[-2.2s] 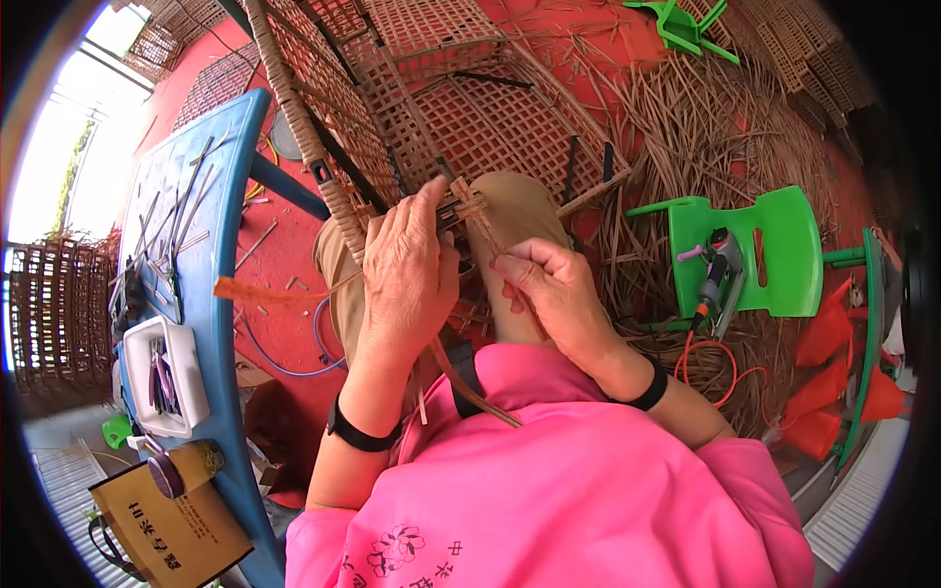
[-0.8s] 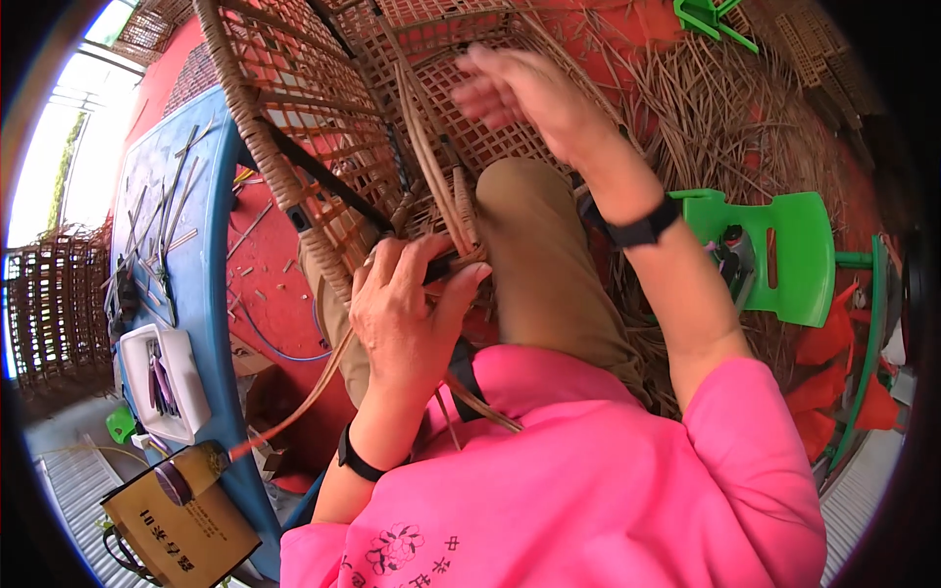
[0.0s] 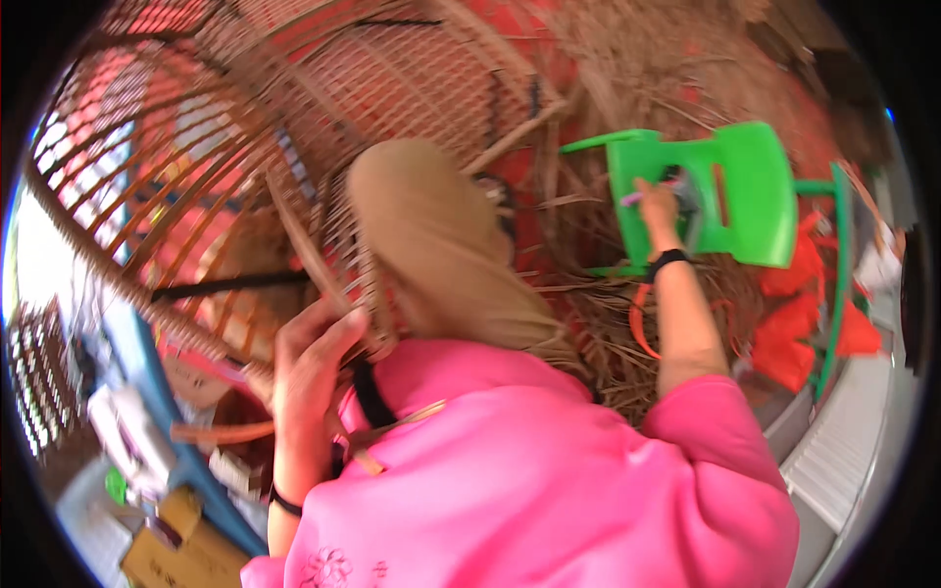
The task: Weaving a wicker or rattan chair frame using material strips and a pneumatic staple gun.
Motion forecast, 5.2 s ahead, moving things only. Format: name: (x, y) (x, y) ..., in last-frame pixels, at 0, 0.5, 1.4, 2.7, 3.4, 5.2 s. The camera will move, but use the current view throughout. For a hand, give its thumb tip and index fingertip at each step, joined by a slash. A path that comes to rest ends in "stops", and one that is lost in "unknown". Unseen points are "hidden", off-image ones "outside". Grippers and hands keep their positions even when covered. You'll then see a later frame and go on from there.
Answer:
woven wicker chair frame: (250, 191) (226, 233) (245, 245) (264, 253) (164, 135) (237, 170)
pink-handled snips: (638, 196) (657, 188) (449, 283) (432, 318) (83, 436) hidden
long brown rattan strip: (304, 247) (320, 235) (343, 224) (343, 211) hidden hidden
left hand: (361, 315)/(367, 316) (369, 298)/(374, 309) (376, 292)/(390, 288) (370, 262)/(381, 267) (434, 239)/(440, 213) (71, 373)/(63, 353)
right hand: (637, 182)/(646, 193) (671, 177)/(669, 180) (505, 323)/(468, 287) (458, 356)/(487, 325) (90, 280)/(135, 334) (631, 179)/(652, 182)

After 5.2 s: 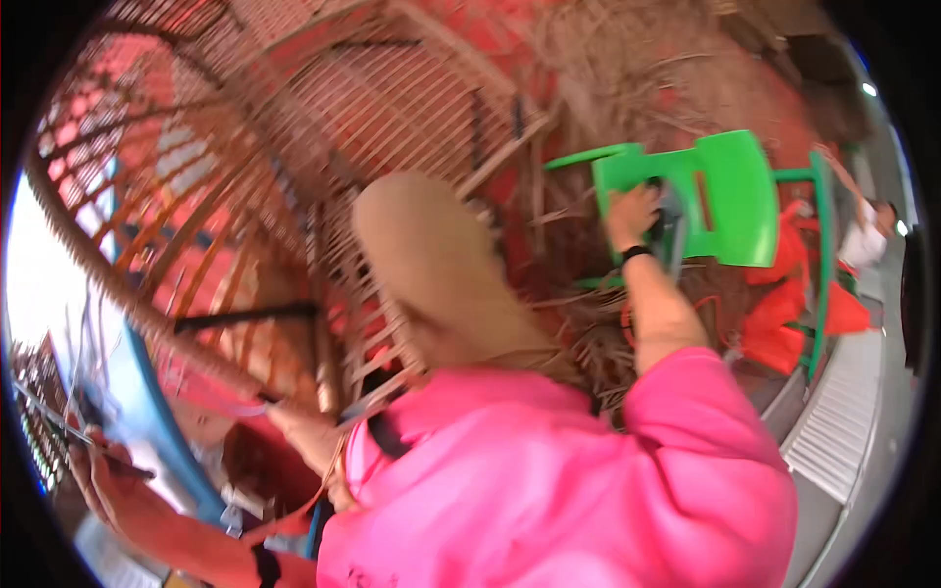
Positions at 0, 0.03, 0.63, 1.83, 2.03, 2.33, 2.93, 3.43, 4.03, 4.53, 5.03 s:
woven wicker chair frame: (243, 220) (243, 220) (243, 220) (275, 282) (275, 287) (276, 290) (273, 277) (279, 272) (283, 278) stops
metal weaving pick with green cord: (88, 438) (86, 449) (299, 317) (507, 350) (499, 354) (478, 354) (439, 364) (480, 338) (456, 373) (459, 378) (435, 341)
left hand: (89, 445)/(77, 423) (92, 460)/(78, 438) (397, 373)/(380, 342) (430, 405)/(428, 389) (435, 403)/(426, 380) (439, 394)/(430, 388) (435, 405)/(426, 390) (432, 398)/(422, 383) (440, 397)/(428, 389) stops
right hand: (616, 191)/(636, 193) (621, 191)/(636, 189) (419, 394)/(380, 304) (556, 364)/(529, 344) (550, 363)/(520, 346) (543, 352)/(504, 341) (510, 370)/(497, 346) (558, 378)/(526, 352) (528, 392)/(503, 377) (538, 414)/(512, 385) (472, 336)/(446, 319)

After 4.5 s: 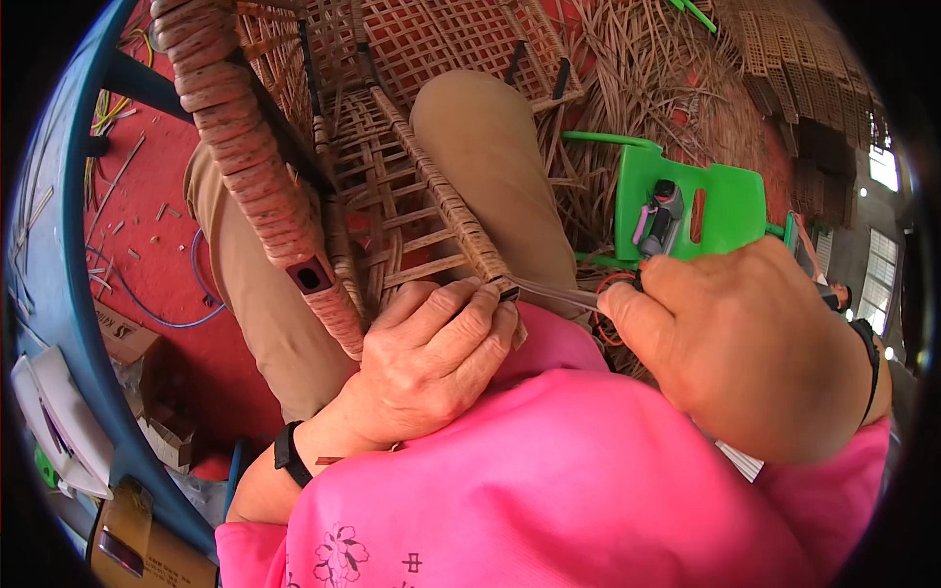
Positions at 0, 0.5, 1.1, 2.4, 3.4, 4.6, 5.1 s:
woven wicker chair frame: (316, 132) (315, 131) (312, 135) (348, 95) (326, 123) (337, 85) (334, 101)
metal weaving pick with green cord: (573, 297) (589, 242) (563, 314) (543, 291) (546, 293) hidden hidden
left hand: (501, 325)/(508, 310) (502, 325)/(507, 309) (499, 328)/(505, 308) (485, 317)/(495, 309) (491, 298)/(492, 262) (477, 315)/(489, 291) (484, 325)/(496, 294)
right hand: (669, 344)/(647, 311) (651, 245)/(613, 221) (628, 366)/(620, 332) (608, 316)/(611, 318) (611, 306)/(604, 307) (612, 304)/(605, 302) (610, 286)/(606, 282)

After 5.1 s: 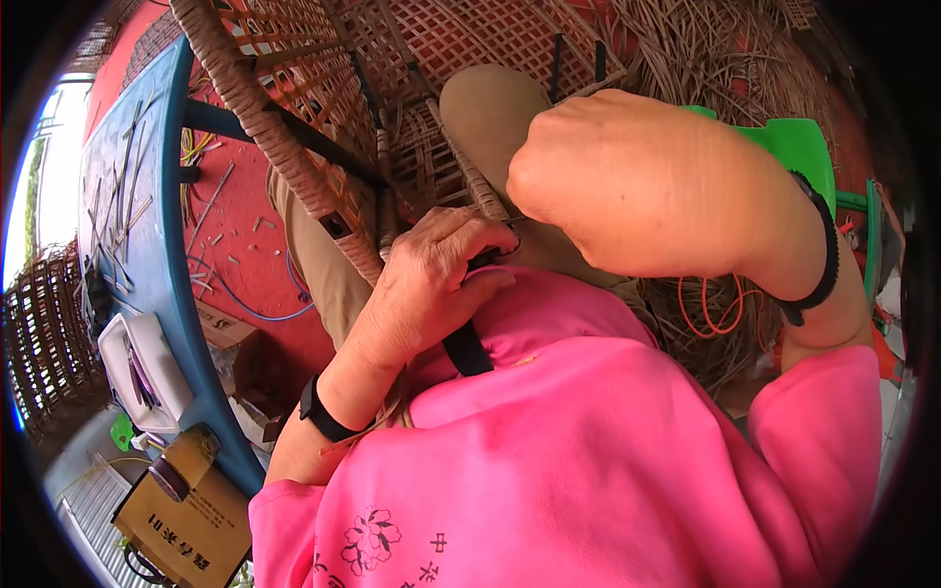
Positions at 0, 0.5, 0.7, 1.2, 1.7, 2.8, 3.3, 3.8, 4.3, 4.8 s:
woven wicker chair frame: (331, 110) (339, 111) (338, 116) (342, 111) (339, 100) (353, 88) (332, 68) stops
metal weaving pick with green cord: hidden (537, 214) (527, 232) (551, 246) (548, 212) (660, 195) (644, 214) stops
left hand: (503, 278)/(503, 243) (506, 270)/(503, 236) (507, 267)/(497, 232) (505, 274)/(503, 245) (513, 265)/(505, 242) (504, 224)/(483, 220) (466, 246)/(467, 212) (472, 259)/(464, 215) (485, 256)/(480, 208) (501, 255)/(471, 212)
right hand: (585, 211)/(584, 210) (584, 200)/(584, 199) (598, 259)/(591, 252) (607, 284)/(597, 261) (595, 189)/(601, 191) (660, 216)/(660, 205) (642, 233)/(642, 221) stops

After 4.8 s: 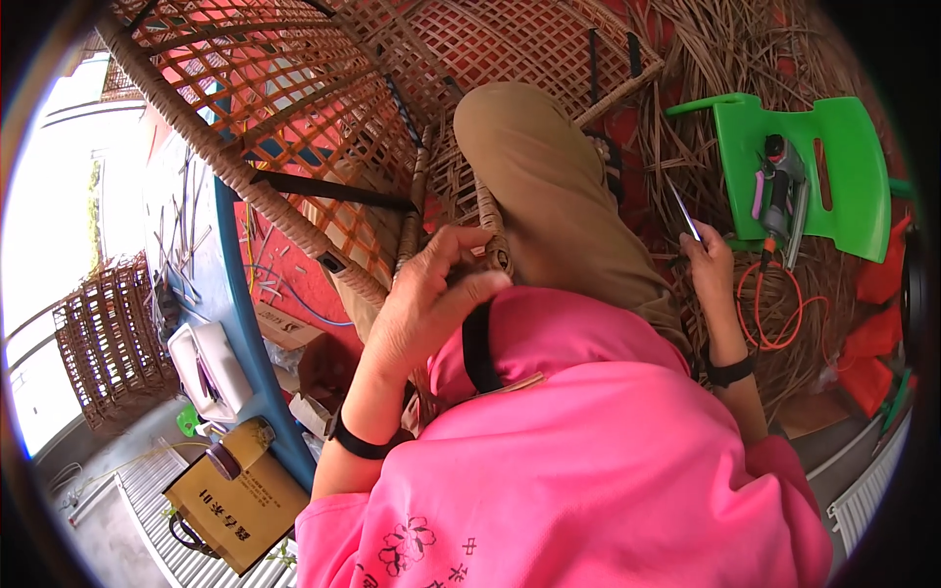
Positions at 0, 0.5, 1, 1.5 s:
woven wicker chair frame: (324, 125) (372, 95) (355, 135) (357, 147)
metal weaving pick with green cord: (685, 215) (722, 184) (763, 129) (763, 129)
left hand: (506, 280)/(482, 236) (490, 258)/(476, 251) (495, 245)/(483, 248) (397, 237)/(381, 210)
right hand: (683, 234)/(684, 223) (718, 202)/(731, 191) (759, 145)/(779, 140) (775, 189)/(801, 188)

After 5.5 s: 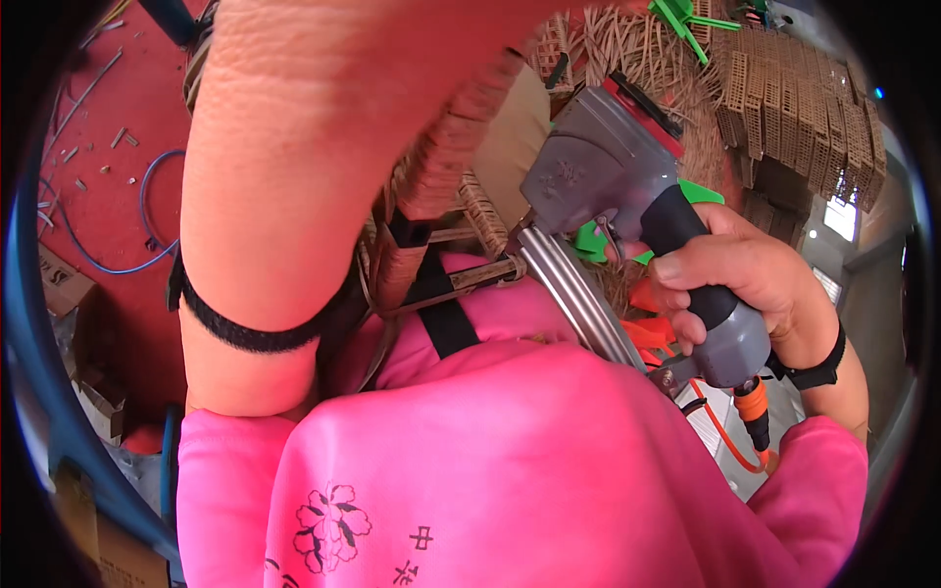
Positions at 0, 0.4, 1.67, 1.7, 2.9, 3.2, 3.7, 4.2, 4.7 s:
woven wicker chair frame: (434, 184) (396, 130) (376, 48) (384, 41) (394, 119) outside hidden (447, 41) (500, 70)
grey pneumatic staple gun: (640, 213) (678, 256) (617, 203) (615, 201) (618, 218) stops
right hand: (655, 264)/(648, 258) (693, 299)/(671, 267) (597, 209)/(610, 206) (595, 209)/(604, 205) (465, 299)/(465, 244) (471, 261)/(468, 232) (492, 267)/(489, 226) (496, 266)/(498, 216) (433, 342)/(427, 337)

